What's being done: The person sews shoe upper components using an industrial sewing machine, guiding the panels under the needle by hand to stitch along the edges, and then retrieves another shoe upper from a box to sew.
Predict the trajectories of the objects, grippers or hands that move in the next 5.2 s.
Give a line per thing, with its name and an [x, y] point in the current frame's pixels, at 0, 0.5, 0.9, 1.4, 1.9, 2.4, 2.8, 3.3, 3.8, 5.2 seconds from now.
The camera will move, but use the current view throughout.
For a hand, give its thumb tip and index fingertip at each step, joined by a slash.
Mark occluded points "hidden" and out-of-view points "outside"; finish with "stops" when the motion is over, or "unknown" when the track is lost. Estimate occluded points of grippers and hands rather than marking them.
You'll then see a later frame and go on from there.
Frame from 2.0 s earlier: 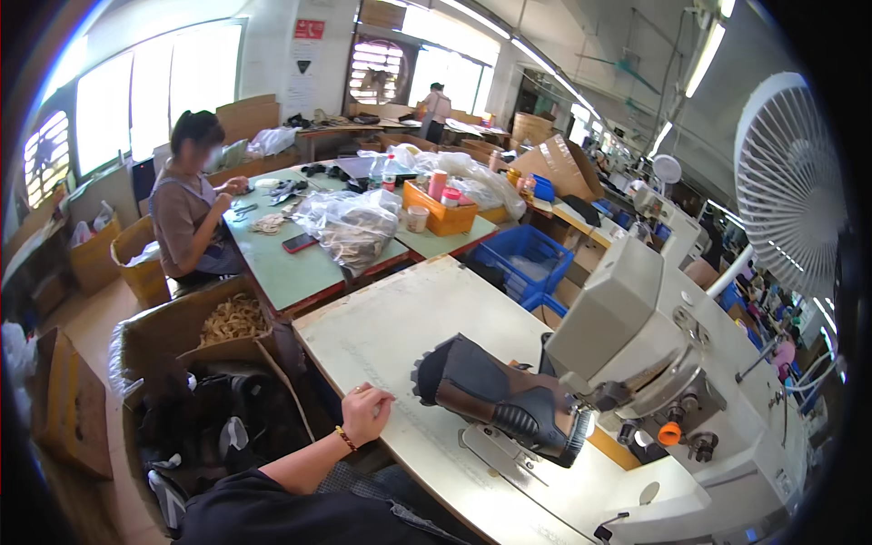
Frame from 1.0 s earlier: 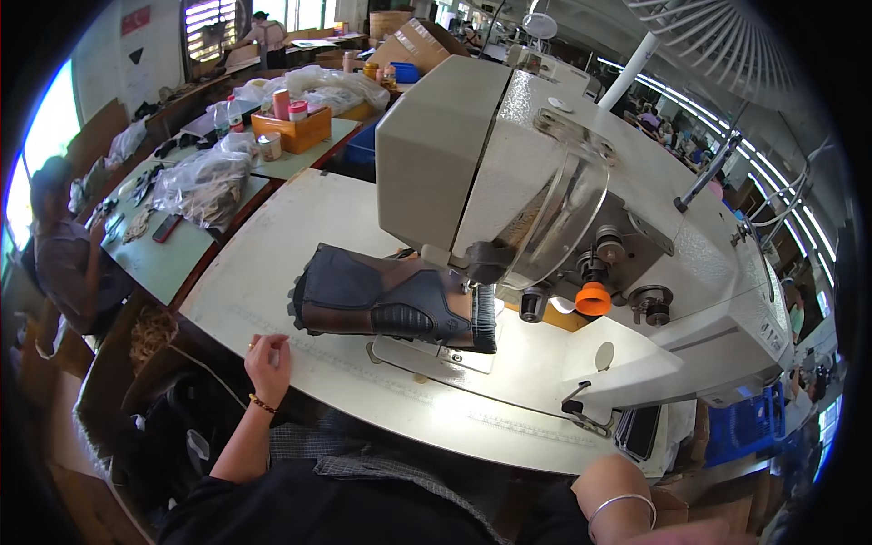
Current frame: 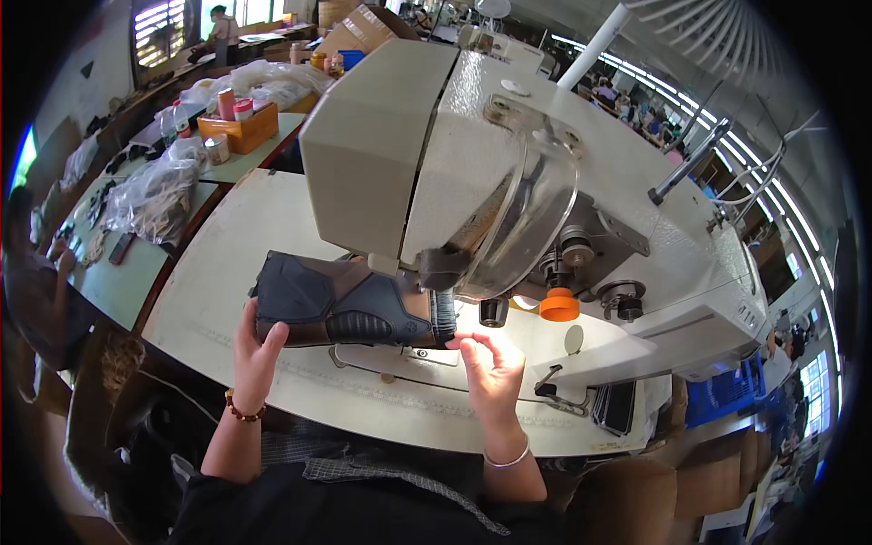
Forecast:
black and brown boot upper: [352, 302] [326, 298] [330, 306] [330, 306] [337, 304] [342, 302] [344, 301] [341, 302] [333, 289] [337, 309]
left hand: [279, 322]/[263, 297] [287, 286]/[276, 264] [284, 302]/[273, 275] [287, 290]/[279, 263] [293, 266]/[282, 249] [300, 255]/[292, 243] [297, 258]/[296, 250] [288, 257]/[297, 253] [293, 246]/[288, 235] [386, 326]/[394, 307]
right hand: [458, 345]/[461, 337] [413, 342]/[408, 348] [414, 347]/[405, 350] [414, 343]/[405, 354] [412, 345]/[408, 332] [412, 348]/[411, 332] [413, 344]/[409, 334] [419, 340]/[416, 337] [411, 337]/[408, 337] [440, 342]/[435, 317]

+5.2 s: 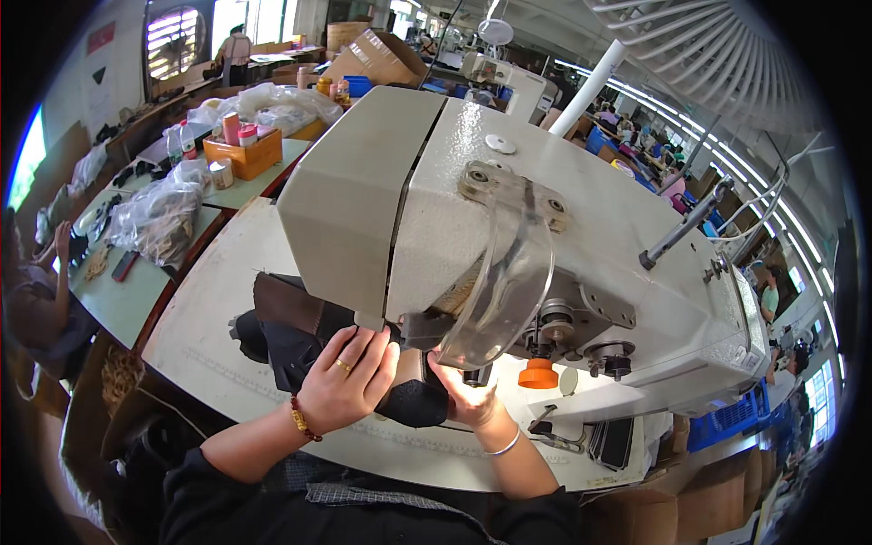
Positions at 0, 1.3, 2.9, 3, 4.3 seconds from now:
black and brown boot upper: [334, 347] [337, 344] [336, 343] [336, 342] [364, 346]
left hand: [380, 368]/[388, 350] [376, 360]/[393, 338] [376, 359]/[395, 334] [376, 359]/[395, 333] [370, 338]/[393, 314]

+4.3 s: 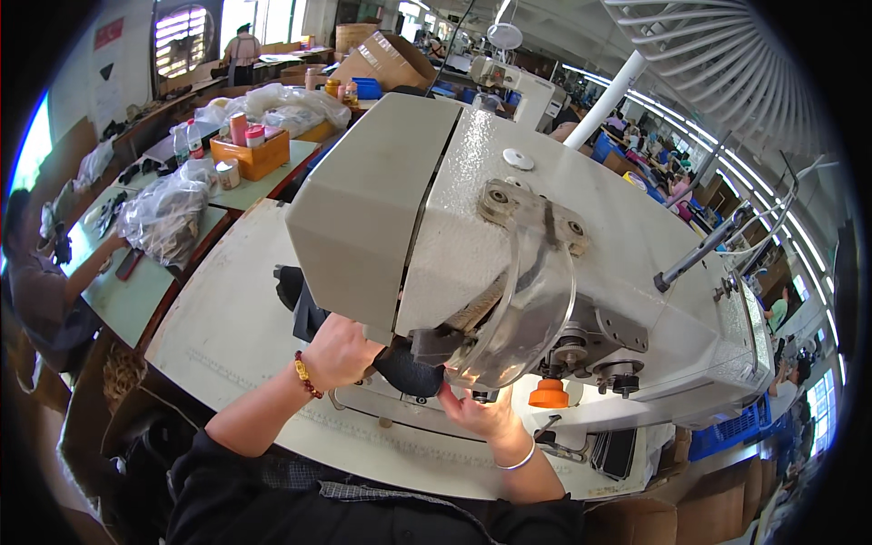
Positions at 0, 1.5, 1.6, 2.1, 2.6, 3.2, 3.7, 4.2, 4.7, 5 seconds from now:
black and brown boot upper: [371, 354] [398, 360] [396, 360] [401, 355] [403, 350] [292, 283] [317, 359] [322, 364] [322, 371] [322, 397]
left hand: [376, 346]/[400, 323] [403, 304]/[418, 285] [405, 303]/[420, 282] [411, 287]/[425, 261] [408, 285]/[423, 255] [365, 318]/[384, 296] [350, 361]/[374, 329] [354, 359]/[379, 315] [356, 359]/[379, 307] [367, 386]/[372, 315]
right hand: [448, 384]/[445, 366] [453, 387]/[457, 387] [454, 384]/[456, 382] [448, 376]/[449, 374] [449, 375]/[452, 372] [448, 384]/[441, 372] [441, 388]/[426, 369] [441, 386]/[428, 362] [398, 421]/[398, 396] [387, 419]/[387, 378]

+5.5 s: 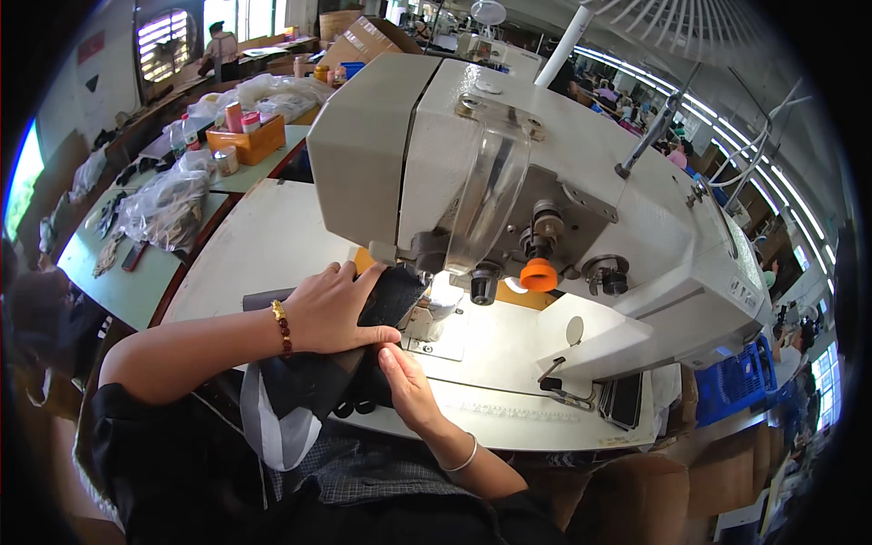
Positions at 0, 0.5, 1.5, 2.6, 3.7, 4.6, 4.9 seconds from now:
black and brown boot upper: [331, 365] [354, 386] [357, 374] [363, 354] [354, 356] [393, 335] [284, 324]
left hand: [392, 340]/[376, 266] [408, 306]/[385, 259] [403, 265]/[409, 258] [393, 258]/[393, 259] [388, 256]/[388, 256] [404, 238]/[403, 233] [357, 206]/[343, 208]
right hand: [381, 353]/[364, 353] [384, 350]/[380, 350] [404, 333]/[406, 349] [429, 331]/[424, 308] [436, 332]/[430, 312] [438, 354]/[437, 328] [377, 346]/[359, 324]

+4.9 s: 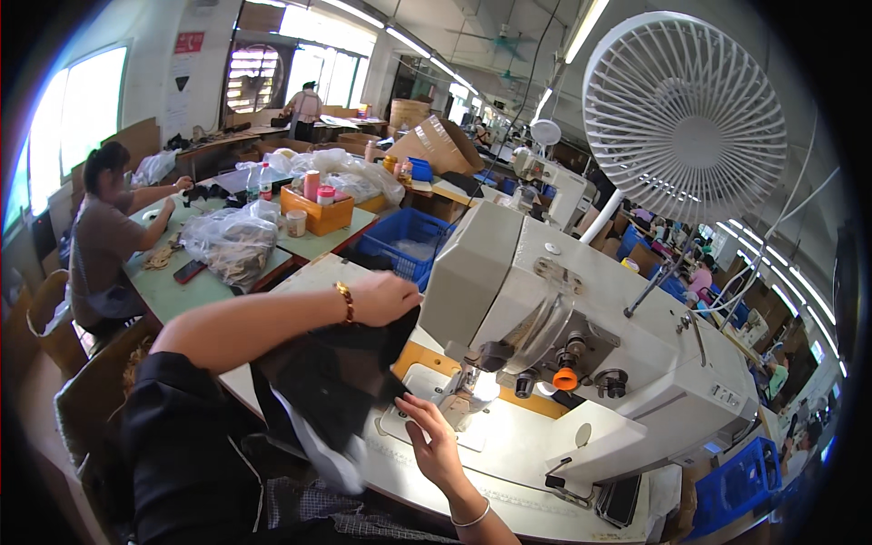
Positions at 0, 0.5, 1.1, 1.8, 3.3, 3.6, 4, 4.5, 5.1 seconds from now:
black and brown boot upper: [331, 387] [359, 397] [341, 405] [376, 387] [375, 380] [378, 375] stops
left hand: [414, 303]/[400, 302] [411, 481]/[414, 475] [283, 401]/[281, 386] [321, 364]/[327, 355] [323, 354]/[328, 342] [332, 352]/[338, 346] [337, 350]/[342, 345] [331, 352]/[339, 343] [293, 328]/[301, 319]
right hand: [411, 423]/[401, 402] [403, 434]/[405, 429] [397, 425]/[402, 402] [444, 421]/[437, 417] [449, 410]/[445, 405] [450, 408]/[453, 402] [454, 409]/[450, 426] [446, 412]/[452, 401] [435, 387]/[425, 400]

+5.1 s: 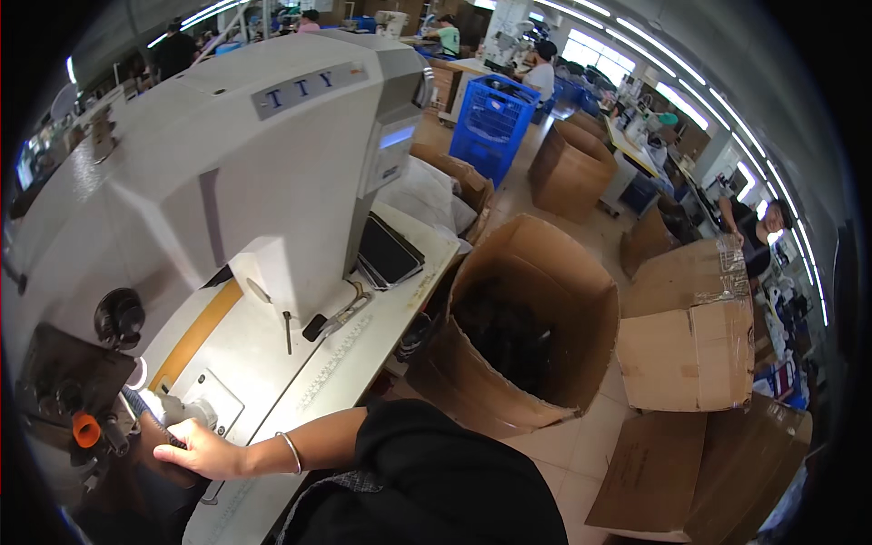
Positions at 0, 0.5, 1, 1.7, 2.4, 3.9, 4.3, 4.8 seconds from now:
black and brown boot upper: [147, 488] [144, 468] [144, 472] [149, 485] [145, 472] [154, 496] [146, 485] [156, 470]
right hand: [157, 449]/[173, 458] [156, 454]/[170, 459] [164, 463]/[171, 448] [180, 419]/[187, 417] [188, 417]/[194, 402] [199, 436]/[194, 424] [185, 455]/[177, 447] [169, 469]/[175, 466]

